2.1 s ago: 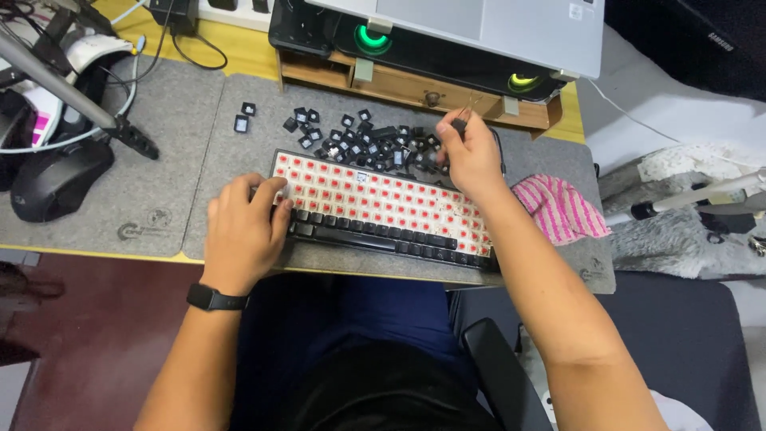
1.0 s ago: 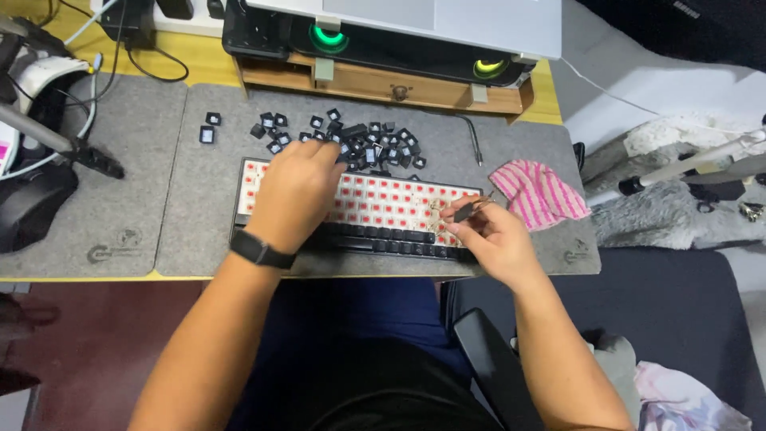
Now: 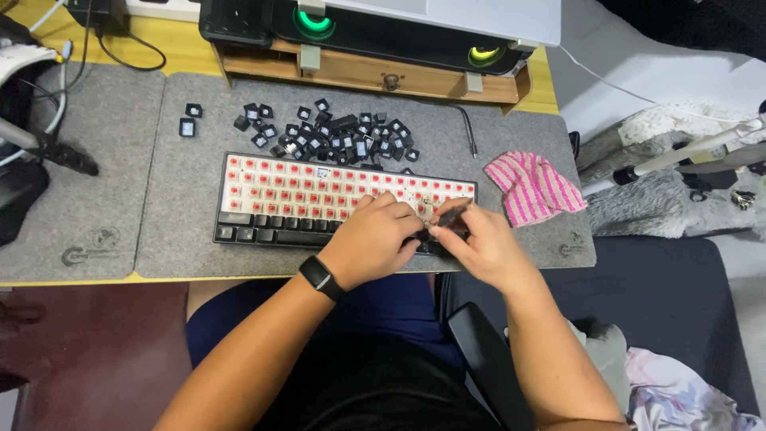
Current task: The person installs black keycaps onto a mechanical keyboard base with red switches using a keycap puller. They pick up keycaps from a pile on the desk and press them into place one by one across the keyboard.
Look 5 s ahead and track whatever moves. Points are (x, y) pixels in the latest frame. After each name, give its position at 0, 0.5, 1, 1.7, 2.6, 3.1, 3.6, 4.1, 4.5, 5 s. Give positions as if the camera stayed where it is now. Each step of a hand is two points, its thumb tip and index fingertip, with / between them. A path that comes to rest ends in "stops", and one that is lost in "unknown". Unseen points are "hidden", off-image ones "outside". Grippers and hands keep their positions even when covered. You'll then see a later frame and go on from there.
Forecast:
keycap puller: (451, 217) (454, 224) (438, 168) (502, 158) (418, 216) (427, 225) (431, 228) (441, 205) (403, 146) (371, 131)
left hand: (416, 243)/(417, 234) (419, 242)/(421, 229) (382, 196)/(395, 189) (399, 154)/(400, 137) (390, 235)/(394, 236) (390, 238)/(396, 226) (394, 238)/(399, 222) (399, 238)/(402, 218) (376, 174)/(385, 162) (342, 147)/(350, 151)
right hand: (435, 225)/(437, 212) (439, 229)/(441, 218) (421, 173)/(429, 161) (478, 168)/(484, 158) (413, 229)/(410, 216) (416, 236)/(412, 218) (419, 238)/(420, 224) (425, 221)/(427, 210) (382, 155)/(387, 148) (355, 140)/(358, 129)

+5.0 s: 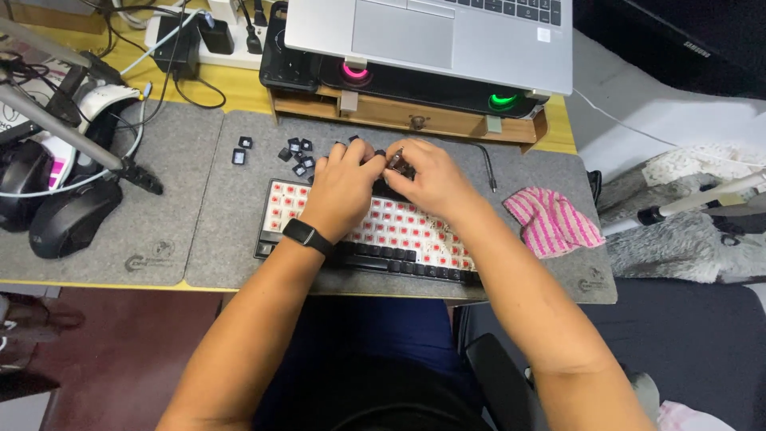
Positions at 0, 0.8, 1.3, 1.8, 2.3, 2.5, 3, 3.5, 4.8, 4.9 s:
keycap puller: (397, 163) (432, 238) (428, 243) (433, 175) (485, 178) (492, 178) (489, 190) (419, 233) (429, 223) (431, 224)
left hand: (371, 177)/(377, 180) (378, 241)/(383, 236) (407, 262)/(407, 255) (390, 206)/(401, 185) (439, 256)/(435, 258) (432, 250)/(433, 250) (422, 239)/(425, 238) (360, 210)/(362, 210) (404, 246)/(401, 246) (397, 249)/(395, 247)
right hand: (383, 171)/(386, 161) (420, 250)/(417, 240) (417, 252)/(418, 243) (415, 181)/(416, 175) (466, 179)/(471, 174) (473, 178)/(478, 174) (467, 192)/(473, 188) (406, 245)/(406, 235) (415, 238)/(416, 229) (415, 237)/(415, 229)

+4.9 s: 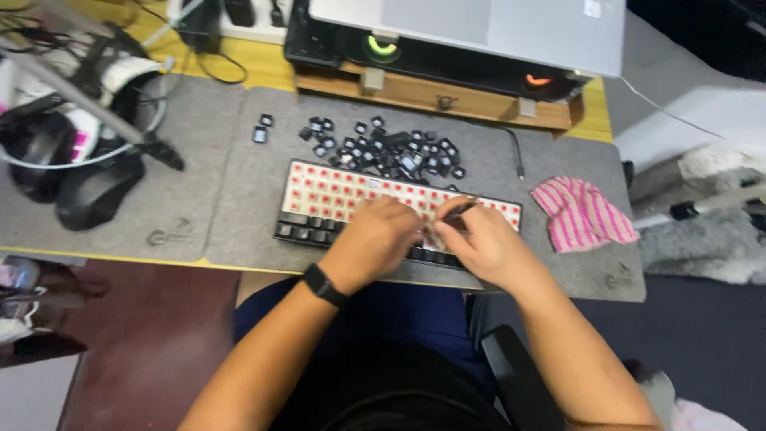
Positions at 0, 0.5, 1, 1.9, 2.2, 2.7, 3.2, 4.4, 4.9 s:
keycap puller: (455, 212) (439, 227) (468, 213) (449, 191) (427, 221) (435, 221) (443, 148) (418, 221) (437, 214)
black keycap: hidden hidden hidden (408, 239) (408, 239) (410, 207) (412, 175) hidden hidden
left hand: (418, 236)/(416, 234) (411, 250)/(416, 240) (425, 234)/(429, 224) (341, 201)/(353, 188) (342, 214)/(351, 202) (407, 242)/(409, 238) (410, 168)/(413, 171) (387, 240)/(392, 242) (394, 232)/(396, 238)
right hand: (438, 225)/(438, 217) (428, 235)/(431, 231) (445, 216)/(452, 212) (430, 205)/(425, 198) (414, 233)/(414, 222) (417, 232)/(419, 222) (425, 155)/(427, 152) (403, 230)/(406, 224) (419, 218)/(419, 216)

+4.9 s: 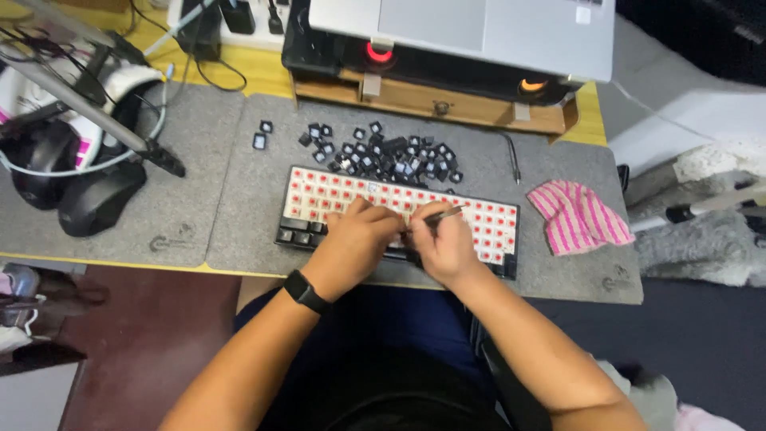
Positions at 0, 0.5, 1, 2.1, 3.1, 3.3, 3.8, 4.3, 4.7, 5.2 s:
keycap puller: (436, 217) (404, 136) (397, 216) (451, 126) (395, 206) (392, 212) (368, 217) (391, 216) (394, 216) (421, 201)
left hand: (393, 234)/(396, 240) (369, 167)/(372, 170) (371, 240)/(373, 241) (350, 213)/(358, 175) (296, 199)/(300, 188) (296, 199)/(300, 188) (296, 202)/(300, 189) (301, 203)/(301, 190) (303, 203)/(302, 191) (310, 205)/(303, 187)
right hand: (418, 220)/(418, 219) (389, 150)/(393, 144) (387, 236)/(388, 224) (443, 122)/(441, 126) (377, 221)/(382, 212) (375, 223)/(378, 220) (354, 232)/(367, 232) (375, 227)/(376, 217) (377, 225)/(378, 216) (400, 204)/(401, 207)

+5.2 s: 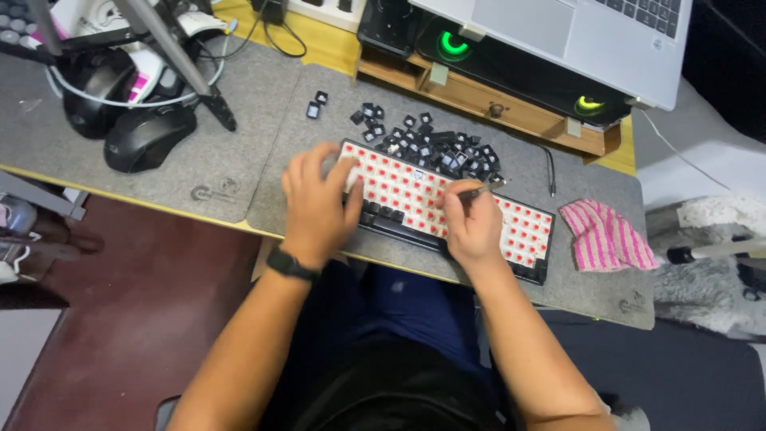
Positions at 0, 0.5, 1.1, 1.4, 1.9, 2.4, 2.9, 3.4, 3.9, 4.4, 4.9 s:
keycap puller: (470, 194) (478, 191) (509, 200) (530, 220) (532, 207) (422, 199) (421, 202) (463, 186) (481, 127) (469, 129) (468, 132)
black keycap: (397, 217) (397, 217) (397, 217) hidden hidden hidden hidden (411, 204) (429, 153) hidden hidden
left hand: (358, 180)/(356, 161) (372, 293)/(371, 295) (422, 298)/(425, 296) (450, 183)/(463, 174) (397, 164)/(408, 157) (376, 203)/(385, 201) (390, 223)/(395, 206) (405, 211)/(411, 194) (377, 195)/(393, 186) (389, 199)/(402, 194) (398, 213)/(406, 204)
right hand: (450, 193)/(447, 197) (461, 189)/(453, 193) (489, 199)/(479, 200) (505, 216)/(496, 217) (507, 204)/(506, 203) (406, 214)/(406, 204) (405, 213)/(404, 205) (444, 187)/(433, 194) (467, 129)/(460, 120) (458, 137)/(455, 120) (458, 139)/(460, 123)

